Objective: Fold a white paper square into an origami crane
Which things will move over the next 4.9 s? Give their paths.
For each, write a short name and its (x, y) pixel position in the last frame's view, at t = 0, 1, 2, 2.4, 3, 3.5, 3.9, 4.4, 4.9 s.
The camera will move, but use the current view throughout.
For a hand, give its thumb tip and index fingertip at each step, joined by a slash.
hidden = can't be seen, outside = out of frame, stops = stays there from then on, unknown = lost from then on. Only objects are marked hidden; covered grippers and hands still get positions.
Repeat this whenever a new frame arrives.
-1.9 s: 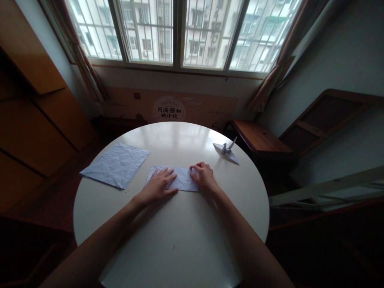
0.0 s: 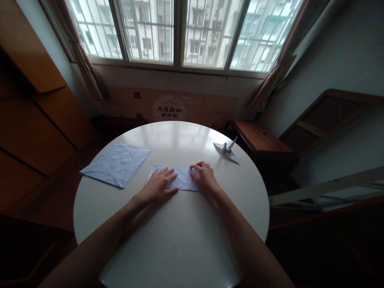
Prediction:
left hand: (178, 190)/(178, 175) (176, 193)/(179, 178) (166, 190)/(179, 179) (171, 191)/(179, 178) (176, 191)/(181, 181) (174, 191)/(181, 185) (174, 189)/(173, 191) (169, 178)/(170, 181) (169, 179)/(170, 182)
right hand: (192, 173)/(190, 168) (192, 171)/(189, 167) (188, 175)/(185, 173) (187, 175)/(185, 173) (189, 173)/(184, 171) (187, 174)/(185, 172) (188, 174)/(184, 172) (182, 180)/(182, 176) (183, 180)/(183, 179)

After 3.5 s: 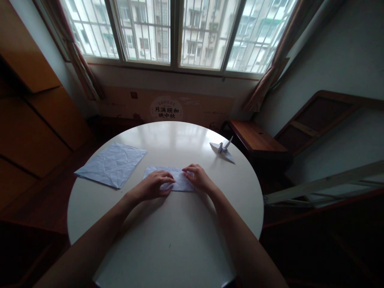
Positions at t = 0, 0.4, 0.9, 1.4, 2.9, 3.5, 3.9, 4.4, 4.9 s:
white paper sheet folded in half: (170, 179) (170, 179) (170, 173) (171, 172) (182, 188) (182, 193) (186, 187) (175, 176) (174, 176)
left hand: (171, 190)/(177, 185) (170, 189)/(170, 191) (166, 178)/(167, 181) (166, 179)/(166, 182) (170, 169)/(167, 172) (166, 165)/(163, 165) (170, 181)/(174, 166) (169, 182)/(172, 173) (174, 190)/(179, 178)
right hand: (184, 174)/(181, 172) (184, 174)/(181, 172) (179, 180)/(178, 176) (179, 180)/(179, 179) (186, 163)/(186, 171) (183, 173)/(184, 173) (188, 172)/(182, 167) (182, 176)/(178, 175) (180, 178)/(178, 176)

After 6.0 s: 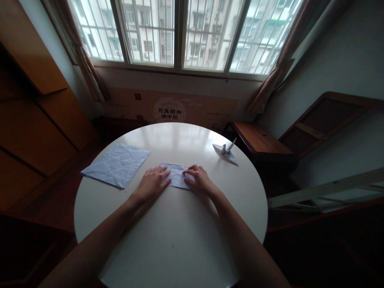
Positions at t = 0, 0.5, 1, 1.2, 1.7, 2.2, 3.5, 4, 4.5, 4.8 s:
white paper sheet folded in half: (176, 177) (175, 177) (176, 176) (175, 175) (173, 169) (176, 163) (179, 164) (178, 168) (180, 176) (181, 178)
left hand: (171, 180)/(172, 172) (181, 193)/(184, 185) (178, 186)/(177, 186) (178, 184)/(175, 186) (174, 180)/(175, 176) (171, 169)/(172, 170) (174, 175)/(175, 161) (172, 169)/(174, 166) (172, 169)/(169, 157) (172, 168)/(170, 163)
right hand: (185, 180)/(182, 173) (183, 180)/(182, 174) (181, 183)/(181, 177) (182, 191)/(180, 181) (185, 179)/(181, 180) (187, 169)/(187, 163) (188, 171)/(187, 169) (188, 167)/(186, 173) (189, 165)/(191, 171) (190, 164)/(189, 165)

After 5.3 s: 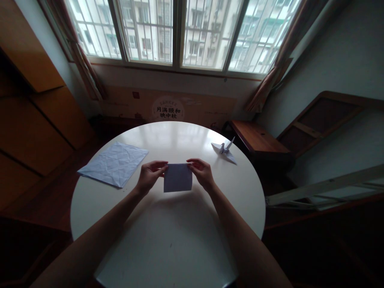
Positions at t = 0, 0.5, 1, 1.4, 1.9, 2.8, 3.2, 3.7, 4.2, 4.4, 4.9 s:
white paper sheet folded in half: (178, 178) (177, 178) (180, 179) (180, 179) (179, 180) (181, 188) (182, 195) (177, 188) (178, 190) (179, 192) (180, 189)
left hand: (169, 167)/(168, 163) (168, 166)/(166, 163) (168, 170)/(168, 167) (168, 169)/(168, 166) (170, 170)/(168, 167) (172, 173)/(172, 167) (175, 176)/(175, 171) (174, 173)/(173, 175) stops
right hand: (187, 165)/(187, 162) (186, 165)/(186, 163) (187, 164)/(187, 163) (187, 165)/(186, 164) (186, 165)/(185, 165) (183, 171)/(181, 171) (176, 177)/(176, 179) (179, 169)/(177, 173) (179, 170)/(178, 174) (179, 172)/(178, 174) (181, 169)/(181, 171)

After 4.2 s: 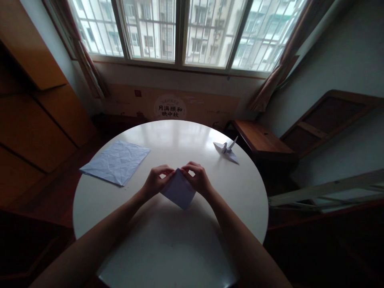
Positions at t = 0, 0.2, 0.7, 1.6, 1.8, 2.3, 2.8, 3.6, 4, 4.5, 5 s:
white paper sheet folded in half: (179, 190) (181, 191) (181, 188) (188, 176) (188, 179) (187, 184) stops
left hand: (177, 172)/(176, 176) (177, 174)/(177, 178) (178, 174)/(177, 176) (174, 169)/(172, 169) (174, 170)/(173, 166) (184, 193)/(191, 189) (184, 194)/(190, 189) (184, 196)/(186, 192) (185, 193)/(183, 194) (184, 191)/(185, 183) (182, 185)/(174, 188)
right hand: (180, 170)/(180, 173) (180, 171)/(179, 173) (183, 168)/(182, 170) (195, 159)/(194, 160) (193, 161)/(193, 162) (191, 167)/(189, 169) (190, 168)/(189, 169) (191, 169)/(191, 171) (191, 169)/(191, 169) (190, 170)/(190, 172) (190, 170)/(190, 173)

